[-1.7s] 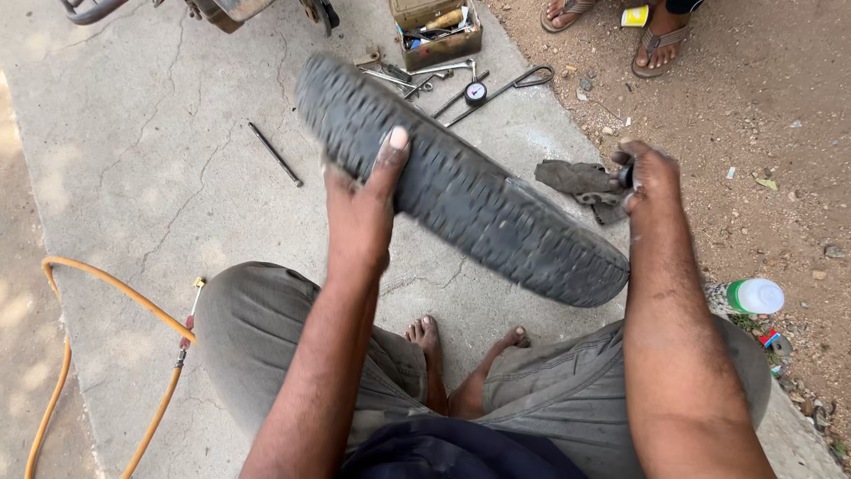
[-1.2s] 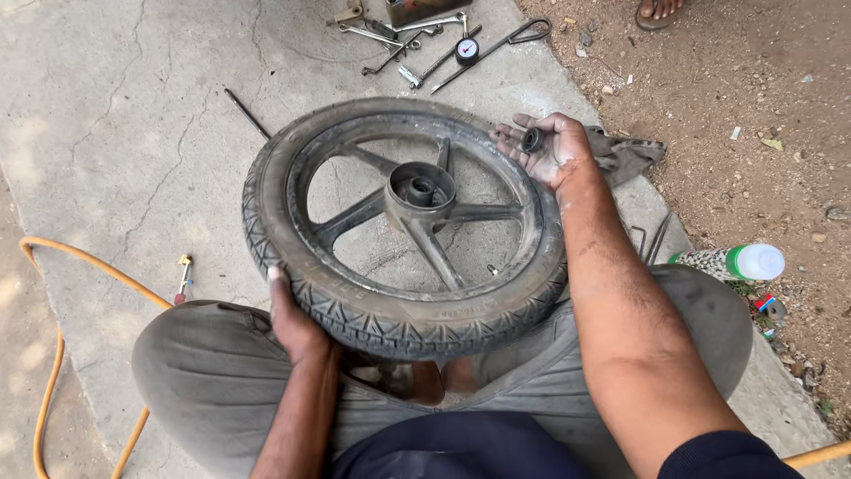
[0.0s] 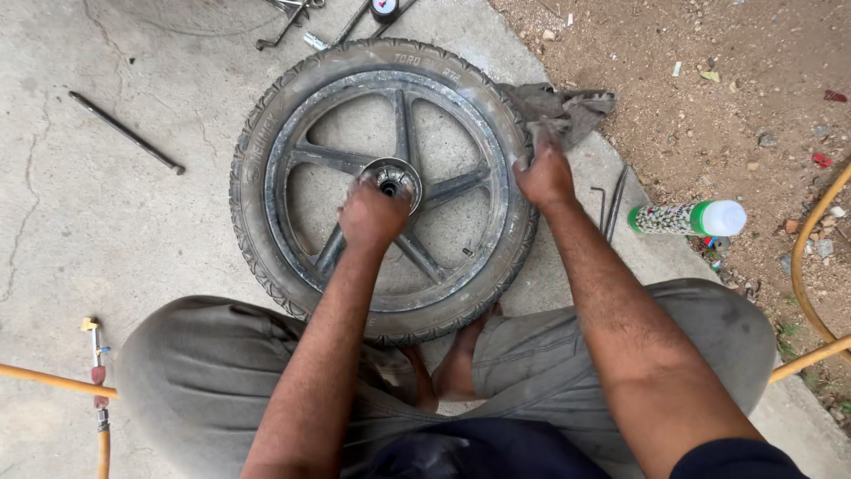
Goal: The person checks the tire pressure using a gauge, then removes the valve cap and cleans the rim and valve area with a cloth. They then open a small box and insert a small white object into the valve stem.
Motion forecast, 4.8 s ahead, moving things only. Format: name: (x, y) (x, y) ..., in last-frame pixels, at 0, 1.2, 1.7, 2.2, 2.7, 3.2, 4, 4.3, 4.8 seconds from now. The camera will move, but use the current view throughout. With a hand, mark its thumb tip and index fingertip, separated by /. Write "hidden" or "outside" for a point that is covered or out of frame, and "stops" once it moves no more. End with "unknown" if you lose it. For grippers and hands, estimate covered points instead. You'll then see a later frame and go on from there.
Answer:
gray spotted cloth: (558, 112) (555, 103) (397, 70) (303, 157) (201, 137) (264, 138) (270, 143) (274, 144) (314, 149)
left hand: (409, 192)/(369, 179) (388, 143)/(368, 141) (319, 82)/(379, 54) (193, 91)/(217, 86) (87, 101)/(134, 101) (195, 79)/(219, 94) (201, 82)/(224, 94) (208, 81)/(227, 90) (270, 83)/(268, 93)
right hand: (518, 160)/(545, 116) (583, 91)/(575, 86) (402, 125)/(378, 97) (335, 184)/(336, 98) (428, 206)/(423, 184) (407, 218)/(414, 194) (406, 221)/(413, 198) (406, 221)/(412, 194) (406, 165)/(416, 139)

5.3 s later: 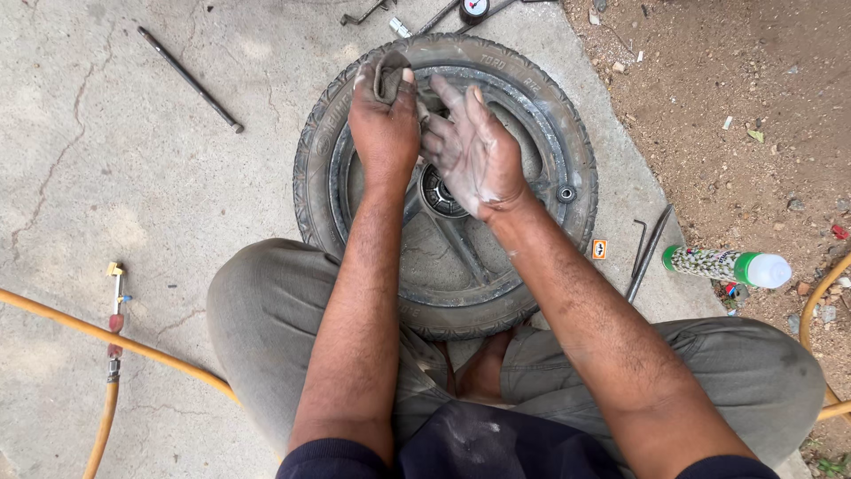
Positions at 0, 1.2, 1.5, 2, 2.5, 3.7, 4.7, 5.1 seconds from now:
gray spotted cloth: (392, 85) (350, 105) (336, 93) (500, 176) (370, 134) (338, 265) stops
small yellow cardboard matchbox: (598, 249) (598, 249) (598, 249) (598, 249) (598, 249) (477, 180) (484, 189) (492, 203)
left hand: (410, 74)/(393, 61) (328, 42)/(314, 48) (308, 24)/(297, 32) (493, 115)/(489, 126) (356, 78)/(323, 89) (471, 185)/(475, 174) (485, 194)/(491, 167) (492, 192)/(495, 177)
right hand: (480, 87)/(432, 81) (465, 223)/(455, 194) (527, 166)/(537, 139) (472, 151)/(474, 136) (600, 221)/(607, 223) (491, 190)/(494, 170) (494, 187)/(493, 175) (501, 191)/(494, 185)

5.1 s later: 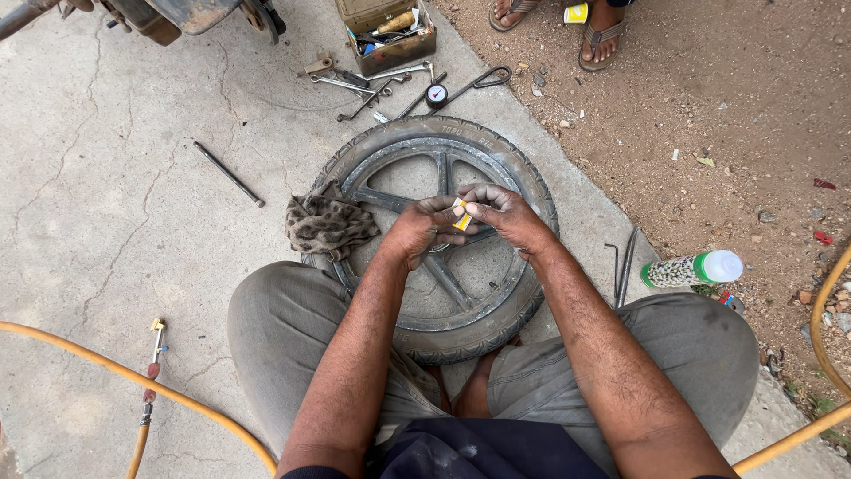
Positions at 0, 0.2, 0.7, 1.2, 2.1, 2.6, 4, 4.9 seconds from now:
small yellow cardboard matchbox: (461, 216) (459, 219) (455, 219) (461, 228) (461, 237) stops
left hand: (458, 205)/(466, 201) (454, 203)/(465, 201) (455, 203)/(459, 198) (459, 209)/(460, 205) (460, 214)/(460, 215) (457, 214)/(462, 211) (457, 214)/(458, 215) (459, 218)/(461, 220)
right hand: (468, 206)/(465, 207) (464, 208)/(462, 209) (466, 210)/(464, 210) (469, 214)/(466, 213) (466, 239)/(456, 226) (465, 235)/(460, 224) (466, 235)/(459, 227) (463, 246)/(455, 231)

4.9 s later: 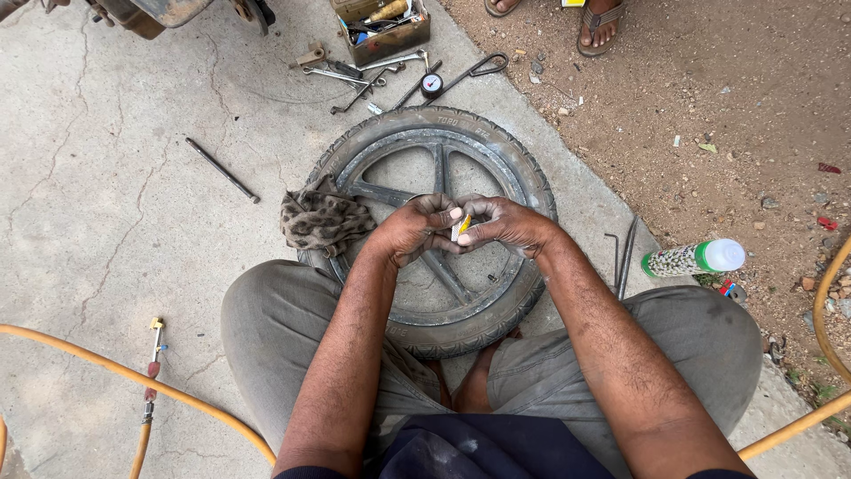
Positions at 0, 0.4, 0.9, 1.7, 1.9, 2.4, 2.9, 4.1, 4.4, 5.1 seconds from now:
small yellow cardboard matchbox: (461, 228) (460, 225) (459, 211) (457, 214) (456, 217) (455, 215) (455, 212) (412, 189) hidden hidden
white cardboard scrap: hidden hidden hidden hidden hidden hidden hidden (469, 210) (451, 212) (447, 204)
left hand: (457, 210)/(459, 211) (454, 206)/(456, 207) (448, 195)/(454, 198) (447, 211)/(447, 205) (452, 212)/(439, 206) (454, 201)/(451, 205) (452, 196)/(454, 203) (402, 177)/(398, 172) (398, 175)/(395, 168) (421, 200)/(422, 195)
right hand: (461, 237)/(453, 222) (462, 237)/(455, 223) (464, 221)/(455, 205) (475, 209)/(465, 209) (473, 203)/(461, 208) (463, 207)/(462, 202) (461, 202)/(462, 197) (473, 209)/(475, 202) (454, 209)/(459, 203) (451, 203)/(454, 197)

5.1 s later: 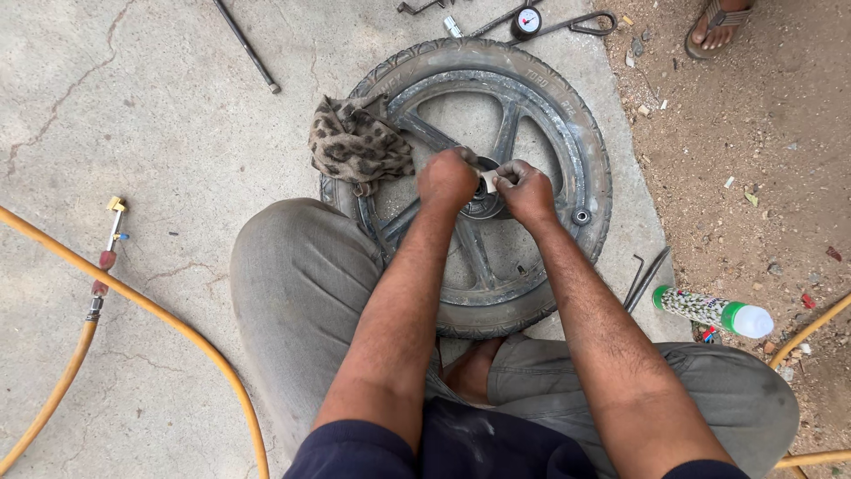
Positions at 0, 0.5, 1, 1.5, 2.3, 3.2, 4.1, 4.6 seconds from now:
white cardboard scrap: (489, 181) (499, 185) hidden hidden hidden (593, 238) (596, 273) (598, 295)
left hand: (469, 169)/(469, 163) (464, 181)/(469, 168) (468, 185)/(475, 172) (472, 179)/(477, 176) (462, 167)/(457, 154) (471, 177)/(476, 168) (528, 195)/(522, 194) (523, 190)/(521, 186)
right hand: (494, 181)/(499, 176) (496, 185)/(499, 177) (494, 189)/(496, 180) (494, 188)/(496, 178) (501, 196)/(505, 173) (602, 237)/(603, 236) (547, 199)/(540, 190) (539, 191)/(538, 184)

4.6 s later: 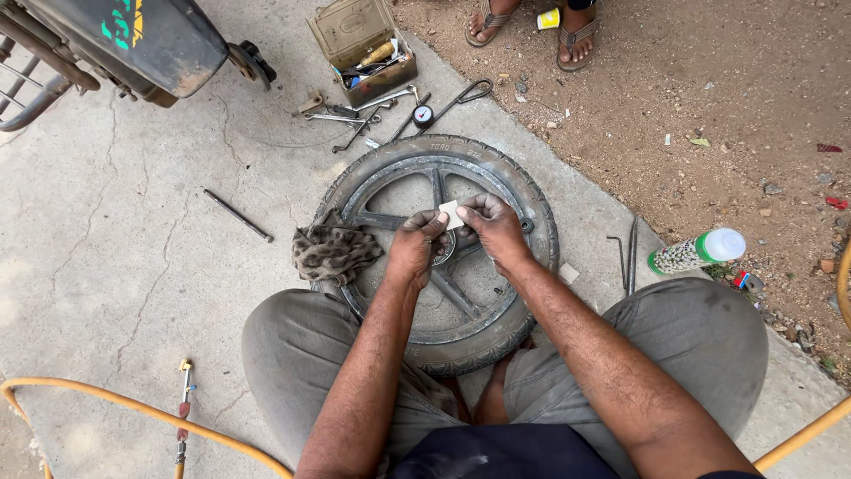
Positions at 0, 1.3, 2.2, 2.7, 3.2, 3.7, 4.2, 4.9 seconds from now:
left hand: (445, 216)/(446, 214) (440, 211)/(445, 215) (434, 208)/(440, 195) (436, 208)/(440, 197) (444, 219)/(436, 200) (432, 208)/(433, 209) (444, 213)/(445, 221) (427, 206)/(431, 219)
right hand: (459, 212)/(460, 208) (450, 224)/(449, 213) (457, 218)/(449, 223) (455, 218)/(448, 223) (450, 225)/(448, 227) (448, 227)/(448, 230) (452, 222)/(449, 224) (445, 231)/(446, 215)

